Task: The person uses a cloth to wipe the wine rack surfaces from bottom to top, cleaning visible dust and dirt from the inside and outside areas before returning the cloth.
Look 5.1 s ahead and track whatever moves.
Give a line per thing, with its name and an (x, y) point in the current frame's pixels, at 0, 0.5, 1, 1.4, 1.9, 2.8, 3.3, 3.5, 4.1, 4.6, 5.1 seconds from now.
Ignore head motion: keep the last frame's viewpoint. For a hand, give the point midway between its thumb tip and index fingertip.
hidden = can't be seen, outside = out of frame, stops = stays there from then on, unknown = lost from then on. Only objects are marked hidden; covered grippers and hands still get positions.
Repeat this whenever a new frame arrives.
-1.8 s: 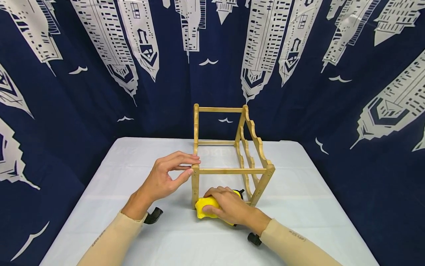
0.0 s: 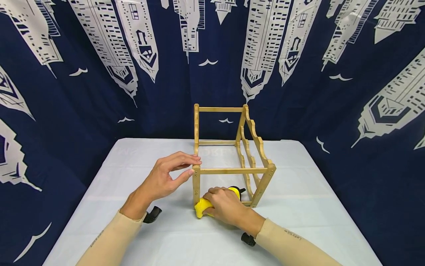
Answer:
yellow cloth: (214, 202) (214, 201) (231, 202) (234, 203) (216, 203) (242, 204) (287, 185) (269, 187) (261, 193) (259, 199) (256, 204)
right hand: (207, 207) (208, 208) (232, 208) (237, 207) (212, 209) (242, 189) (299, 169) (280, 169) (270, 180) (268, 186) (263, 194)

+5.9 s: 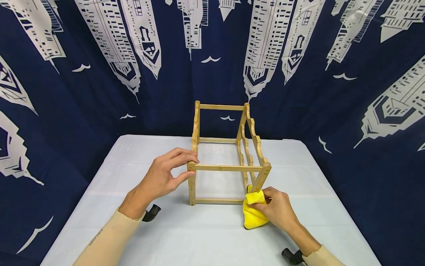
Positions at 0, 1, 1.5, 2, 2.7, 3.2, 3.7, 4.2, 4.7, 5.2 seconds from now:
yellow cloth: (254, 210) (264, 182) (261, 184) (252, 203) (251, 209) (252, 209) (255, 201) (259, 189) (266, 175) (270, 172)
right hand: (257, 201) (276, 171) (270, 174) (261, 192) (258, 199) (258, 199) (262, 190) (269, 176) (276, 164) (278, 160)

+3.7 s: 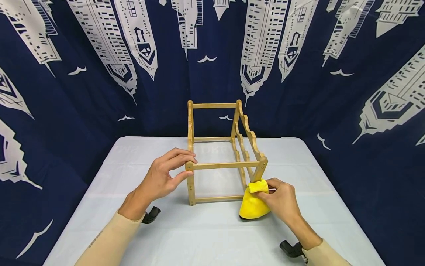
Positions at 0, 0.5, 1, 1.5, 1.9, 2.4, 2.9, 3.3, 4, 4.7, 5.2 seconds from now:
yellow cloth: (254, 200) (257, 187) (264, 173) (267, 170) (276, 168) (284, 167) (283, 170) (284, 172) (285, 177) (284, 177) (279, 177)
wooden wine rack: (220, 150) (220, 150) (220, 150) (220, 150) (220, 150) (221, 150) (220, 150) (218, 150) (216, 152) (195, 151) (185, 145)
left hand: (200, 168) (200, 168) (200, 168) (200, 168) (203, 167) (206, 168) (201, 167) (235, 164) (259, 168) (202, 171) (158, 164)
right hand: (261, 189) (267, 175) (273, 162) (276, 159) (285, 156) (295, 155) (293, 157) (294, 161) (295, 166) (294, 168) (288, 168)

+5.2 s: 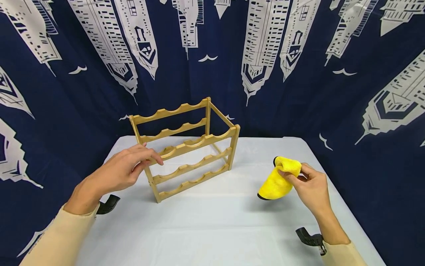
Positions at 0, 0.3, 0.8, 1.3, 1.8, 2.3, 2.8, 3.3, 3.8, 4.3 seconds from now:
yellow cloth: (280, 178) (278, 180) (264, 178) (224, 184) (159, 166) (131, 162) (132, 177) (141, 195) (137, 187) (129, 168)
left hand: (158, 164) (141, 158) (145, 141) (138, 137) (135, 137) stops
right hand: (289, 169) (287, 170) (272, 171) (228, 172) (166, 160) (136, 152) (137, 164) (146, 181) (141, 171) (139, 154)

